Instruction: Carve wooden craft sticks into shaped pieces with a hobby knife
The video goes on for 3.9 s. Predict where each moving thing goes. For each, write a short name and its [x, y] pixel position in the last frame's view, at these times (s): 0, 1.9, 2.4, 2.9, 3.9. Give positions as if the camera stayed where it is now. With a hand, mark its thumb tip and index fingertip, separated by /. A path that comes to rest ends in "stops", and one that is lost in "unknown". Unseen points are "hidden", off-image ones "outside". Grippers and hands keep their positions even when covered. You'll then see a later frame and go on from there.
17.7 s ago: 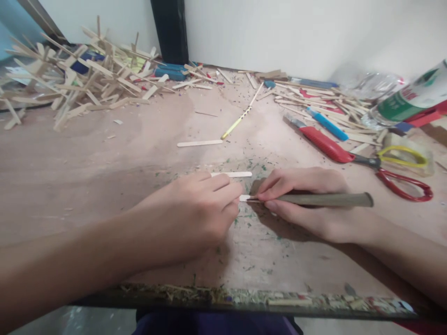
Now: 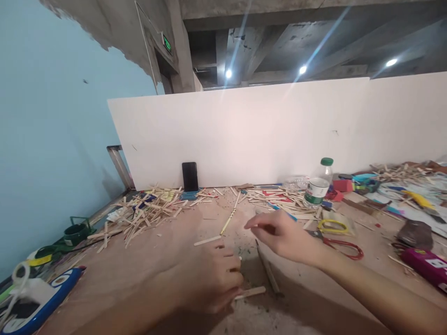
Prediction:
hobby knife with olive-green handle: [269, 272] hidden hidden [265, 258] [267, 269]
wooden craft stick: [251, 292] [240, 280] stops
left hand: [241, 297]/[230, 295] [247, 306]/[245, 268] [248, 306]/[243, 261] [249, 306]/[243, 261] [252, 304]/[244, 259]

